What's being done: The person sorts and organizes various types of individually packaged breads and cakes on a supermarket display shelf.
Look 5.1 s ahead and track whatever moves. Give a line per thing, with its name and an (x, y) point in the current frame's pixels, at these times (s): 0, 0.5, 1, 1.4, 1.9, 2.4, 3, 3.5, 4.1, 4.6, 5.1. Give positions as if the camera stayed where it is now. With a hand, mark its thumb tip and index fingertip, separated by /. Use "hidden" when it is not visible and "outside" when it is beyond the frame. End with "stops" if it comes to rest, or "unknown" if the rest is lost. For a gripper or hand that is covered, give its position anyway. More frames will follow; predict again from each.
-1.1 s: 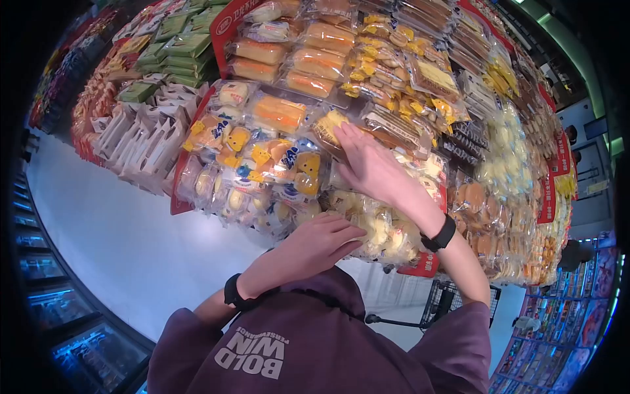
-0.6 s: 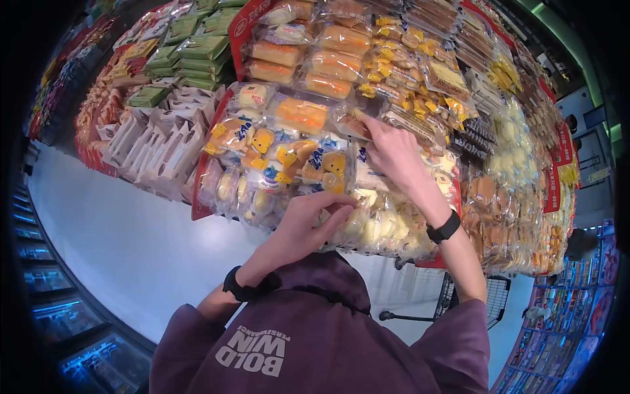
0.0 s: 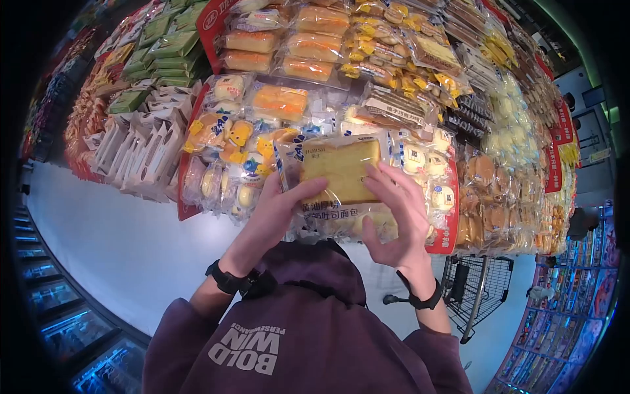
clear-wrapped thick butter toast slice: (338, 172) (354, 210) (359, 191) (340, 155) (381, 164) (370, 195) (388, 189) (433, 185) (452, 200) (475, 204) (450, 206)
left hand: (322, 180)/(323, 165) (334, 220)/(347, 195) (346, 197)/(339, 170) (337, 175)/(321, 153) (346, 177)/(336, 135) (333, 201)/(341, 172) (367, 203)/(364, 167) (427, 194)/(417, 163) (446, 206)/(439, 179) (447, 211)/(436, 176) (434, 206)/(425, 190)
right hand: (369, 215)/(370, 184) (373, 222)/(380, 194) (376, 209)/(390, 173) (375, 192)/(411, 151) (398, 192)/(396, 170) (379, 212)/(388, 185) (409, 200)/(406, 178) (452, 204)/(434, 186) (468, 215)/(456, 202) (469, 218)/(471, 203) (445, 246)/(458, 225)

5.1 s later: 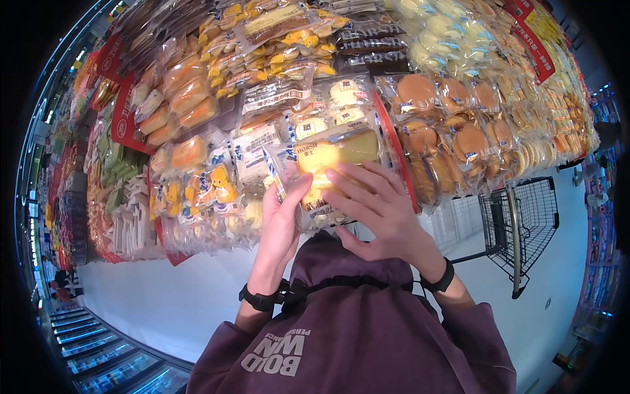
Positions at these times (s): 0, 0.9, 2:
clear-wrapped thick butter toast slice: (330, 169) (317, 192) (254, 191)
left hand: (304, 180)/(304, 165) (304, 214)/(299, 190) (214, 195)/(242, 195)
right hand: (346, 220)/(332, 192) (343, 209)/(346, 176) (271, 214)/(248, 177)

